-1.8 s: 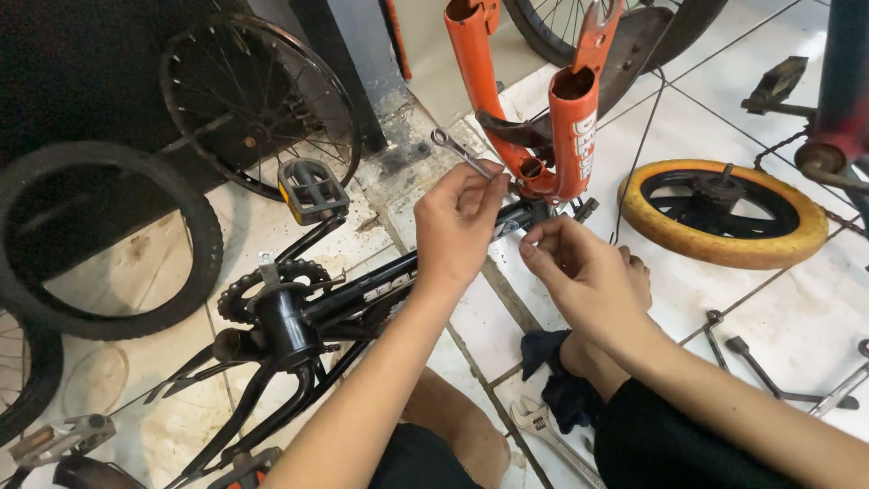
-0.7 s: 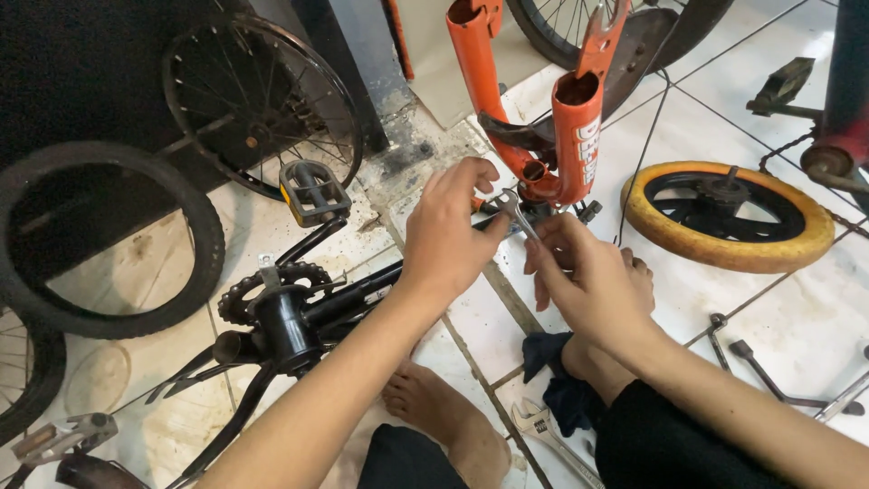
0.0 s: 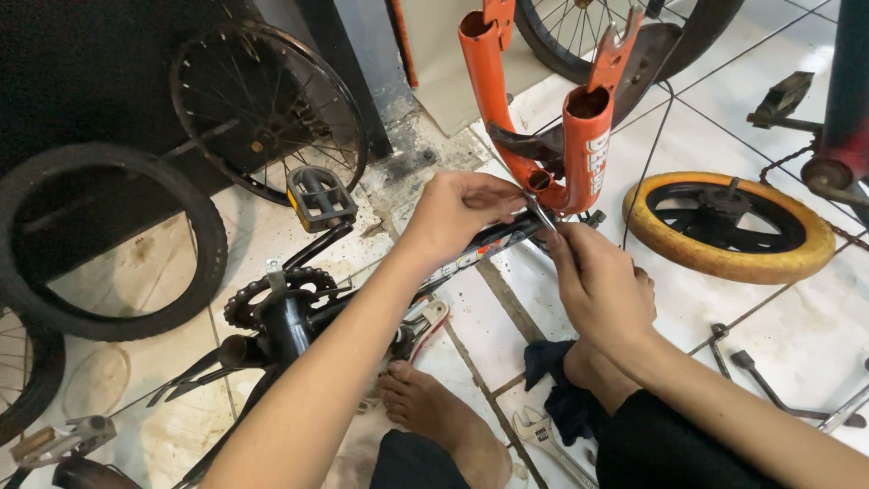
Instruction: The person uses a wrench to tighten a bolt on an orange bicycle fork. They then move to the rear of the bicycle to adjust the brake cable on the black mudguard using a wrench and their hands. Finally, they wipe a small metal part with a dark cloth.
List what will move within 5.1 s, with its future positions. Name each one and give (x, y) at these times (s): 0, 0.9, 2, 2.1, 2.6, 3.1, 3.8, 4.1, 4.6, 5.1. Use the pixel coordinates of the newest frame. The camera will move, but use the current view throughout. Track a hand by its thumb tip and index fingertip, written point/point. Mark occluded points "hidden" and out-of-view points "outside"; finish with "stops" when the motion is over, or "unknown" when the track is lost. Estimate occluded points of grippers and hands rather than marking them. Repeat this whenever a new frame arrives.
small silver combination wrench: (547, 221) (547, 220) (495, 205) (489, 207) (508, 247) (521, 239) (538, 218) (545, 216) (546, 214) (562, 231)
left hand: (522, 208)/(523, 192) (532, 218)/(529, 201) (483, 222)/(518, 190) (512, 205)/(525, 197) (526, 198)/(518, 226) (517, 209)/(518, 213) (542, 222)/(529, 218) (535, 217)/(527, 208) (533, 216)/(526, 206) (540, 207)/(531, 213)
right hand: (556, 236)/(550, 237) (559, 226)/(550, 230) (458, 273)/(479, 195) (452, 270)/(469, 198) (506, 267)/(496, 253) (515, 260)/(530, 242) (551, 229)/(527, 249) (552, 223)/(537, 253) (558, 217)/(536, 245) (553, 241)/(544, 231)

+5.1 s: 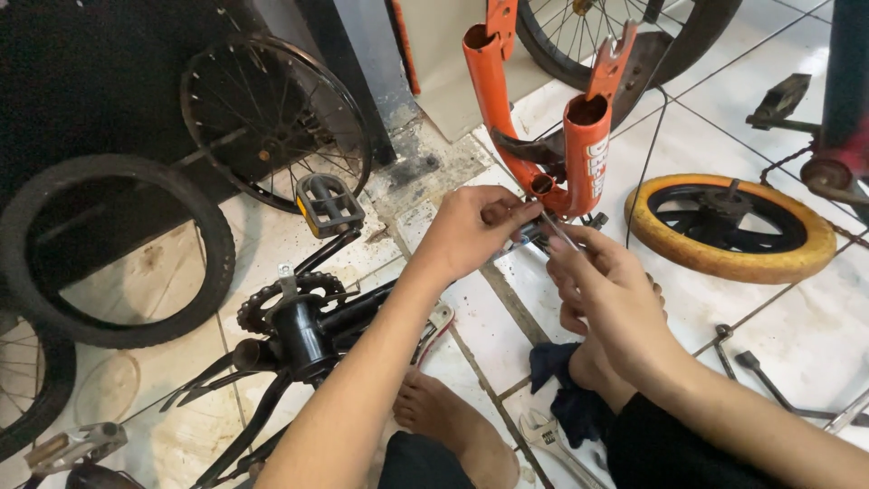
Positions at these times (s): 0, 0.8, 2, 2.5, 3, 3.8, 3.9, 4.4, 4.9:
small silver combination wrench: (561, 234) (540, 221) (514, 186) (476, 159) (462, 176) (523, 249) (522, 246) (545, 228) (551, 227)
left hand: (540, 211)/(531, 217) (523, 200)/(519, 212) (526, 201)/(524, 197) (506, 178)/(492, 168) (490, 183)/(484, 178) (510, 225)/(527, 223) (499, 230)/(510, 200) (517, 209)/(517, 184) (520, 222)/(523, 193)
right hand: (552, 243)/(543, 234) (552, 244)/(546, 221) (584, 245)/(611, 211) (570, 238)/(573, 229) (544, 252)/(542, 244) (526, 271)/(510, 258) (536, 278)/(529, 258) (567, 264)/(567, 243) (571, 260)/(572, 239)

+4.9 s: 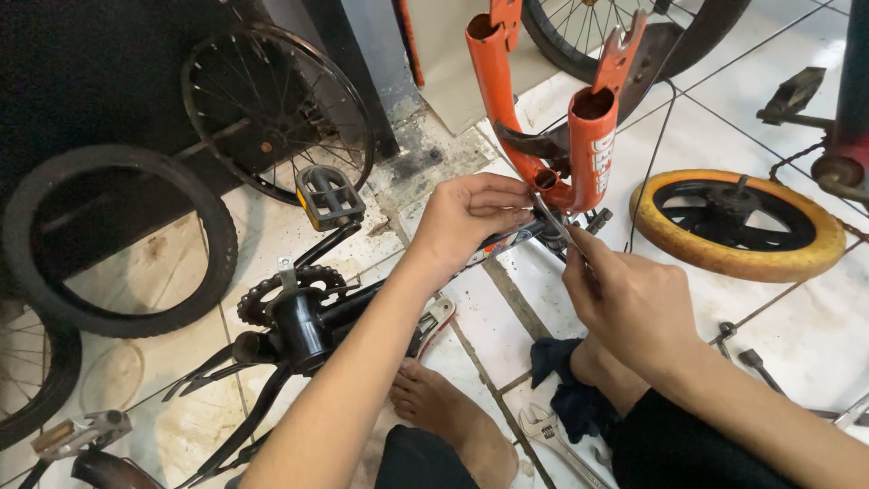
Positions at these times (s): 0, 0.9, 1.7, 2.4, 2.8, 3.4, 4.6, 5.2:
small silver combination wrench: (555, 223) (556, 217) (577, 228) (502, 160) (481, 156) (479, 164) (508, 178) (511, 182)
left hand: (524, 217)/(527, 187) (527, 206)/(533, 186) (544, 205)/(554, 198) (526, 191)/(532, 181) (519, 182)/(522, 179) (512, 186)/(518, 189) (537, 202)/(533, 197) (540, 197)/(537, 201)
right hand: (576, 256)/(576, 235) (583, 255)/(578, 228) (557, 270)/(601, 218) (569, 261)/(599, 218) (590, 236)/(589, 218) (594, 228)/(588, 215) (576, 168)/(562, 166) (579, 173)/(568, 162)

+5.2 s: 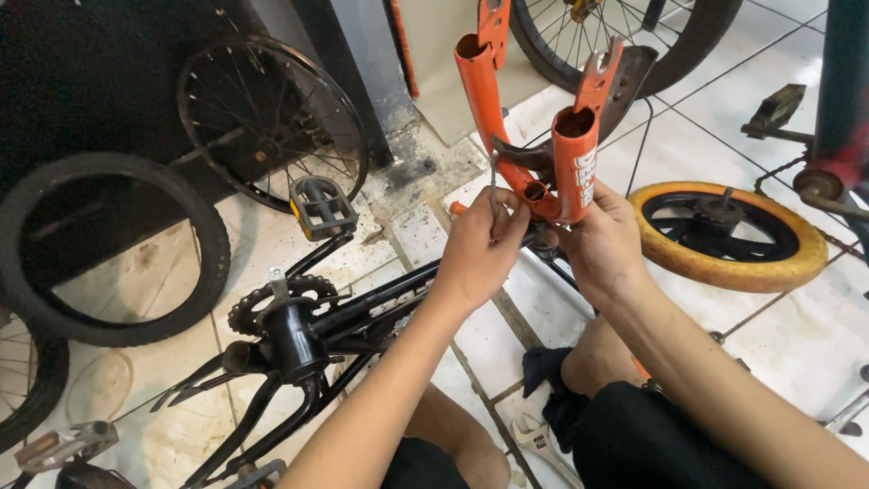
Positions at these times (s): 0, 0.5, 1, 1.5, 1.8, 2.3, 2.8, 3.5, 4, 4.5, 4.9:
left hand: (522, 209)/(520, 213) (526, 206)/(520, 209) (524, 207)/(522, 210) (529, 206)/(528, 216) (520, 204)/(520, 208) (532, 222)/(527, 221) (533, 221)/(532, 230) (523, 215)/(522, 211) (524, 206)/(525, 223) (517, 201)/(534, 226) (527, 215)/(522, 214)
right hand: (561, 186)/(550, 175) (574, 183)/(560, 174) (579, 173)/(561, 176) (578, 176)/(561, 170) (580, 182)/(562, 170) (580, 186)/(564, 173) (575, 183)/(567, 179) (573, 180)/(566, 176) (575, 179)/(568, 177) (573, 176)/(561, 170) (575, 176)/(562, 170)

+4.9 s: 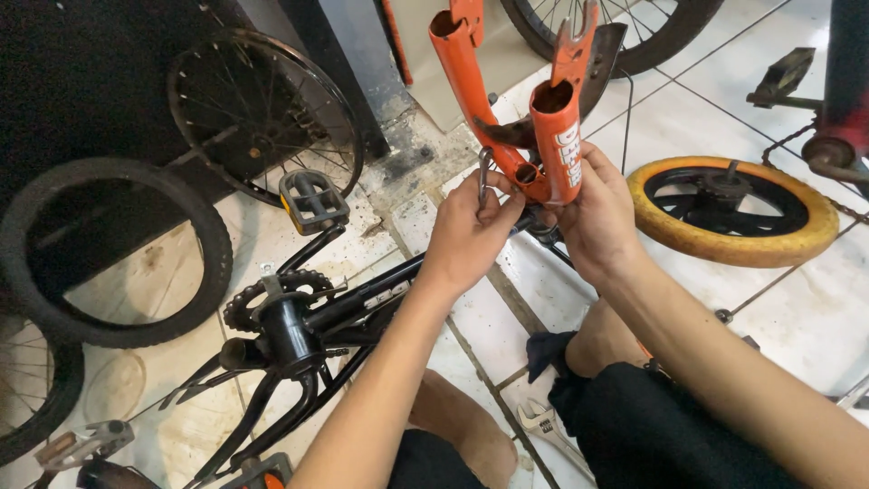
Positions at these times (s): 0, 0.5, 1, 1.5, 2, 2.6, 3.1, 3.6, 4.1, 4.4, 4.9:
small silver combination wrench: (483, 181) (487, 181) (481, 183) (489, 188) (499, 193) (507, 189) (489, 190) (486, 196) (481, 191) stops
black mudguard with brake caliper: (589, 92) (591, 92) (593, 93) (593, 93) (595, 90) (597, 86) (619, 74) (683, 95) (783, 183) (702, 257) (634, 308)
left hand: (517, 198)/(512, 197) (509, 182)/(516, 196) (517, 204)/(512, 198) (510, 192)/(517, 207) (520, 188)/(519, 195) (519, 187)/(521, 204) (499, 192)/(505, 214) (497, 188)/(503, 215) (503, 188)/(504, 219) (500, 189)/(506, 211) (496, 193)/(506, 217)
right hand: (566, 155)/(554, 150) (566, 150)/(554, 150) (571, 155)/(558, 152) (570, 150)/(557, 148) (569, 151)/(555, 150) (600, 114)/(547, 145) (585, 90)/(561, 121) (661, 104)/(635, 129) (797, 199)/(764, 219) (694, 262)/(679, 284) (635, 301)/(630, 305)

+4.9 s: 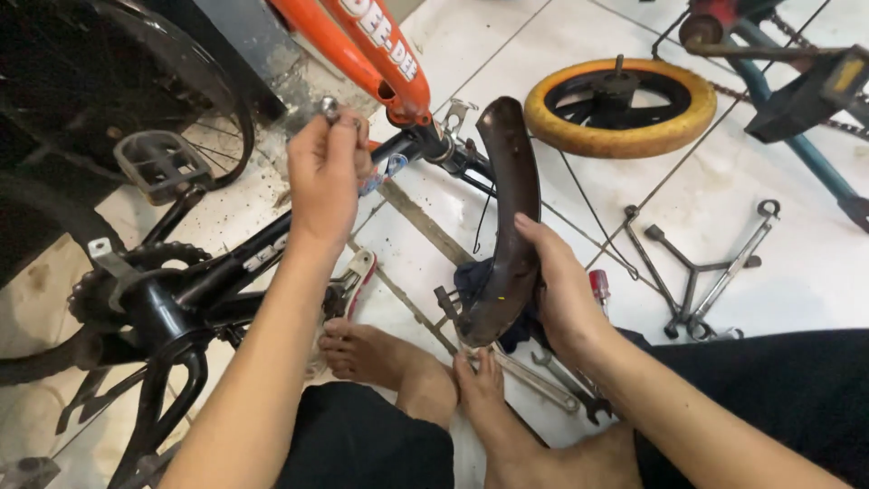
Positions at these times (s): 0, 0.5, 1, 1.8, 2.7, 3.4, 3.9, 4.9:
small silver combination wrench: (329, 114) (476, 275) (489, 289) (446, 311) (439, 325) (419, 321) (407, 313) (406, 312)
black mudguard with brake caliper: (516, 217) (505, 219) (509, 225) (467, 260) (453, 282) (441, 290) (440, 299) (437, 318)
left hand: (350, 118)/(368, 144) (491, 280)/(479, 301) (508, 285)/(486, 308) (462, 312)/(463, 326) (453, 320)/(444, 342) (435, 316)/(430, 336) (419, 305)/(425, 326) (412, 299)/(411, 326)
right hand: (506, 207)/(519, 217) (512, 257)/(489, 245) (512, 317)/(497, 248) (495, 328)/(484, 253) (470, 313)/(467, 306) (474, 334)/(458, 311) (472, 326)/(452, 296) (466, 323)/(443, 286)

